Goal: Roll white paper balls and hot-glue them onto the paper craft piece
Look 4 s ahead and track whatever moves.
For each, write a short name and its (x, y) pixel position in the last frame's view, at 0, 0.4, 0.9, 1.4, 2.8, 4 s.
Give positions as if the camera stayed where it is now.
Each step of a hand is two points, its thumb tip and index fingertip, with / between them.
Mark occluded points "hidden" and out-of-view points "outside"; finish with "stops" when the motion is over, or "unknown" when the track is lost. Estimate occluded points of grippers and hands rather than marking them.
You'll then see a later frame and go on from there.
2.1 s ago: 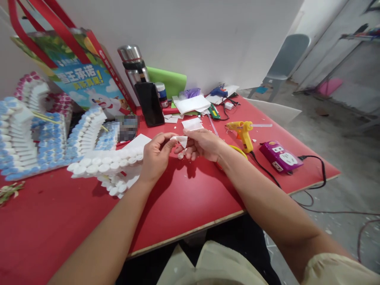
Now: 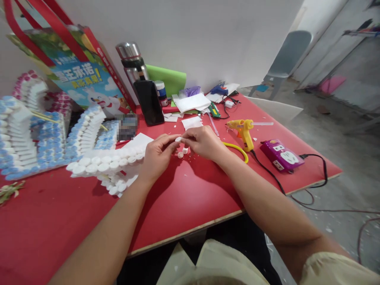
left hand: (180, 142)/(183, 138) (182, 143)/(179, 143) (179, 142)/(179, 137) (180, 142)/(175, 148) (180, 141)/(181, 143) (181, 142)/(180, 146)
right hand: (182, 141)/(182, 144) (185, 141)/(183, 144) (181, 142)/(181, 146) (185, 137)/(184, 134) (180, 142)/(183, 138) (182, 143)/(184, 143)

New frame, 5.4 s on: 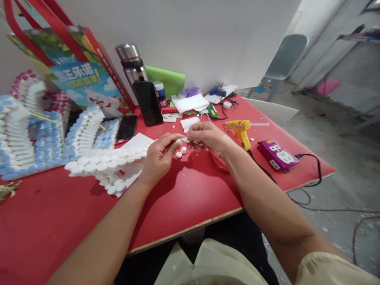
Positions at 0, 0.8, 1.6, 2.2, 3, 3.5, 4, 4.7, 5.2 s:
left hand: (180, 143)/(185, 137) (177, 144)/(183, 135) (178, 140)/(178, 143) (177, 141)/(176, 144) (177, 143)/(179, 145) (180, 144)/(180, 149) (181, 145)/(180, 151) (182, 142)/(181, 141) (182, 143)/(180, 141)
right hand: (183, 139)/(191, 140) (181, 136)/(185, 137) (181, 130)/(182, 132) (179, 140)/(183, 141) (182, 142)/(177, 137) (184, 142)/(183, 141) (185, 143)/(187, 140) (180, 141)/(182, 139) (182, 139)/(186, 141)

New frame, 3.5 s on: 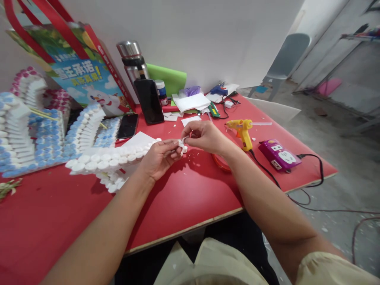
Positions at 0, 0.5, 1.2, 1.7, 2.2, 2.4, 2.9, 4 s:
small white rolled paper piece: (181, 143) (182, 144) (181, 139) (179, 139) stops
yellow hot glue gun: (242, 127) (242, 127) (242, 127) (242, 127) (242, 127) (242, 127) (242, 127) (214, 136)
left hand: (181, 143)/(181, 148) (182, 144)/(182, 150) (183, 141)/(183, 140) (184, 142)/(181, 140) (181, 141)/(180, 138) (181, 140)/(179, 138) (177, 141)/(179, 141) (174, 138)/(174, 141)
right hand: (186, 141)/(184, 140) (186, 142)/(188, 139) (182, 140)/(184, 138) (184, 138)/(187, 140) (182, 139)/(184, 141) (184, 139)/(187, 141) (242, 139)/(247, 140) (207, 145)/(210, 155)

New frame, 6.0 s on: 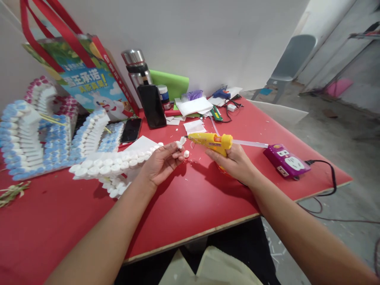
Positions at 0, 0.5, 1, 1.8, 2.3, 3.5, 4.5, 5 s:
yellow hot glue gun: (214, 142) (213, 146) (212, 147) (211, 148) (213, 147) (239, 129) (243, 133) (243, 133)
right hand: (208, 152)/(213, 157) (207, 158)/(211, 163) (206, 156)/(214, 163) (205, 157)/(211, 162) (206, 156)/(211, 161) (230, 134)/(236, 145) (218, 149)/(212, 141) (186, 147)/(177, 142)

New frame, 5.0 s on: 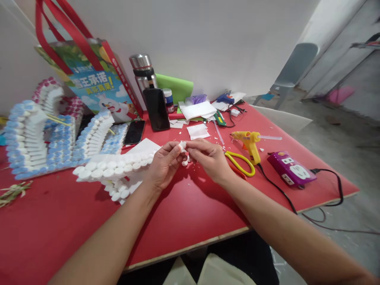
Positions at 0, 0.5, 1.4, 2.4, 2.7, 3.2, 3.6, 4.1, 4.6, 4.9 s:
small white rolled paper piece: (182, 146) (184, 147) (185, 149) (181, 149) (181, 147) (185, 148) (185, 148) (188, 149) stops
left hand: (183, 147)/(181, 146) (186, 148)/(185, 151) (188, 151)/(183, 153) (187, 150)/(180, 152) (186, 149)/(179, 150) (190, 150)/(185, 148) (189, 151)/(186, 147) (192, 154)/(191, 148) (191, 151)/(192, 149) (194, 154)/(193, 148)
right hand: (191, 151)/(183, 146) (193, 152)/(183, 147) (194, 154)/(182, 150) (193, 157)/(181, 149) (193, 156)/(181, 149) (200, 148)/(190, 144) (196, 150)/(186, 147) (189, 150)/(189, 151) (190, 150)/(189, 152) (193, 145)/(191, 153)

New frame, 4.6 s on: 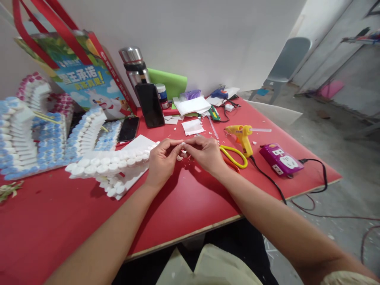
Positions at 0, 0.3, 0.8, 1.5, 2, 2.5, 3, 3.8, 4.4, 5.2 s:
yellow hot glue gun: (242, 134) (242, 134) (242, 134) (242, 134) (242, 134) (239, 133) (216, 141) (210, 147) (211, 147) (224, 141)
right hand: (183, 145)/(182, 148) (185, 139)/(184, 148) (184, 145)/(184, 143) (224, 144)/(225, 148) (255, 148)/(254, 151) (237, 143)/(242, 147) (213, 147)/(212, 157) (205, 155)/(212, 170) (205, 155)/(213, 171) (217, 147)/(223, 160)

